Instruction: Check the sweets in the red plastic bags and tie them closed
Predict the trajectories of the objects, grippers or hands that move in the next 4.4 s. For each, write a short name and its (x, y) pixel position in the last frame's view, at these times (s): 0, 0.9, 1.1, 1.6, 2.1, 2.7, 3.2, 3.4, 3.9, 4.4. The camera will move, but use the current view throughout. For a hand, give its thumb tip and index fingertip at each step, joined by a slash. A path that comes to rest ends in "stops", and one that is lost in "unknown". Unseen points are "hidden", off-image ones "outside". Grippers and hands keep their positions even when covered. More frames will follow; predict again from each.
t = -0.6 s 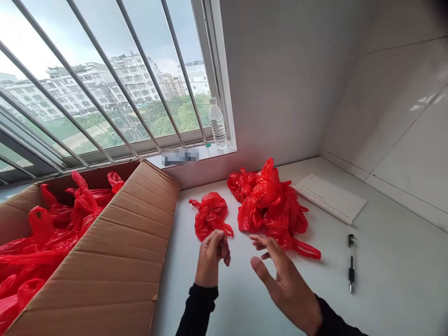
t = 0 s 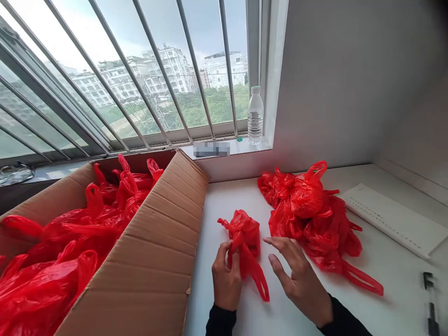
red plastic bag of sweets: (244, 238) (275, 305) (275, 310) (289, 311) (292, 302) (275, 312) (261, 329) (266, 325) outside outside
left hand: (237, 248)/(237, 243) (250, 315)/(247, 288) (244, 301)/(248, 299) (232, 298)/(232, 293) (233, 289)/(234, 282) (238, 314)/(242, 297) outside (234, 335)/outside outside/(231, 317) outside/(216, 308)
right hand: (274, 260)/(264, 243) (292, 307)/(291, 284) (306, 303)/(307, 305) (333, 295)/(330, 291) (350, 286)/(341, 277) (304, 309)/(291, 305) outside outside (297, 327)/(290, 334) (283, 326)/(283, 334)

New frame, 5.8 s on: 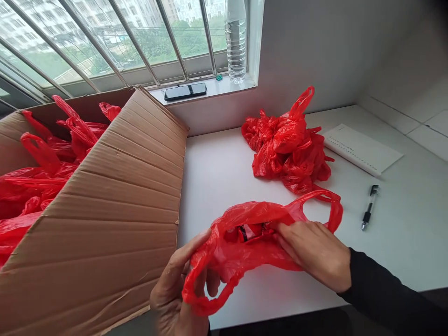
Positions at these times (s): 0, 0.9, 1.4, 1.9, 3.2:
red plastic bag of sweets: (251, 241) (262, 242) (282, 249) (285, 288) (254, 245)
left hand: (205, 260)/(205, 240) (192, 240)/(215, 253) (297, 258)/(285, 207) (293, 244)/(288, 250) (241, 198)/(255, 213)
right hand: (284, 236)/(288, 248) (313, 211)/(309, 181) (302, 246)/(275, 239) (290, 251)/(271, 252) (284, 216)/(292, 226)

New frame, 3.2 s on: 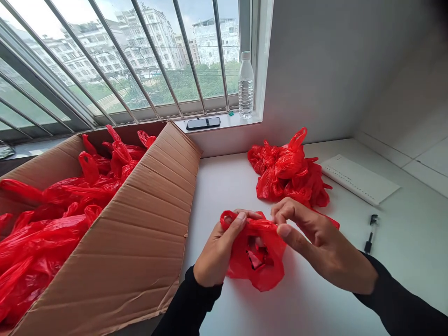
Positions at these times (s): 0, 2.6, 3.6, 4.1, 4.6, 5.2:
red plastic bag of sweets: (255, 252) (177, 262) (192, 182) (199, 157) (201, 161) (201, 161)
cardboard box of red bags: (98, 224) (98, 224) (98, 224) (98, 224) (98, 224) (88, 211)
left hand: (247, 213)/(258, 228) (163, 227)/(164, 223) (190, 180)/(182, 172) (198, 153)/(188, 148) (164, 156)/(149, 139) (141, 156)/(131, 153)
right hand: (279, 228)/(285, 237) (272, 240)/(270, 231) unknown

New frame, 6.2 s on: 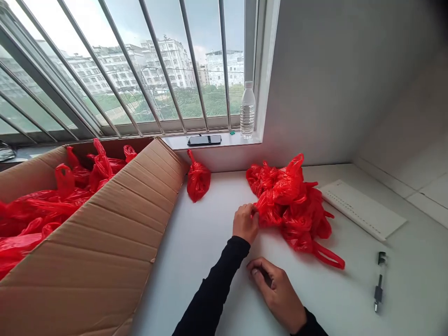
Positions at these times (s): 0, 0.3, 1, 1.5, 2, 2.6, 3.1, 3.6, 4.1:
red plastic bag of sweets: (269, 208) (246, 229) (248, 250) (246, 244) (241, 217) (237, 213) (237, 218) (241, 212) (243, 232)
left hand: (261, 211)/(257, 207) (232, 232)/(229, 227) (237, 241)/(236, 236) (236, 231)/(236, 219) (217, 194)/(214, 197) (214, 196)/(215, 202) (218, 198)/(212, 205) (237, 208)/(230, 192) (227, 206)/(220, 210)
right hand: (253, 267)/(248, 273) (259, 260)/(253, 258) (253, 239)/(254, 235) (251, 227)/(252, 218) (276, 204)/(286, 212) (264, 207)/(257, 198) (258, 219)/(253, 218) (246, 234)/(246, 242) (258, 224)/(262, 238)

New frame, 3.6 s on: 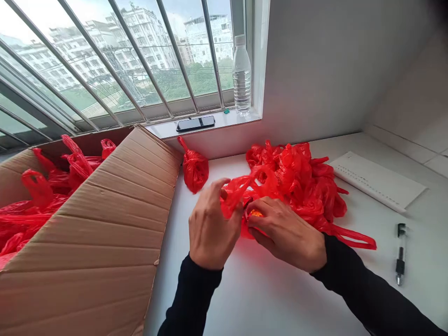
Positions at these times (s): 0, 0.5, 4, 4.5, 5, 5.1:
red plastic bag of sweets: (245, 201) (249, 222) (250, 223) (250, 223) (257, 221) (255, 220)
left hand: (241, 199)/(230, 181) (229, 199)/(221, 204) (238, 204)/(237, 195) (232, 210)/(232, 194) (232, 205)/(224, 198) (226, 198)/(216, 191)
right hand: (253, 225)/(254, 233) (266, 213)/(271, 227) unknown

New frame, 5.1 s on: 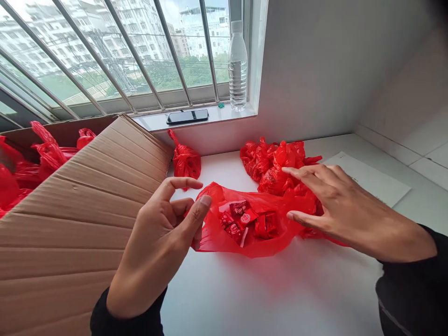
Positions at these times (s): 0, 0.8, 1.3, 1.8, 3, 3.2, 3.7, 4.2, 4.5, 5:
red plastic bag of sweets: (246, 221) (261, 250) (282, 249) (294, 272) (249, 265) (248, 259) (262, 249) (263, 242) (251, 233) (229, 222)
left hand: (216, 198)/(205, 189) (255, 248)/(276, 206) (220, 199)/(238, 233) (306, 285)/(311, 236) (255, 206)/(259, 220) (266, 228)/(256, 229) (231, 212)/(250, 205) (239, 216)/(259, 195) (218, 192)/(225, 190) (197, 177)/(204, 194)
right hand: (291, 210)/(285, 172) (269, 243)/(248, 240) (341, 187)/(334, 191) (287, 247)/(276, 233) (268, 252)/(260, 243) (269, 219)/(259, 208) (254, 207)/(239, 204) (258, 198)/(259, 196) (270, 197)/(255, 203) (275, 231)/(265, 239)

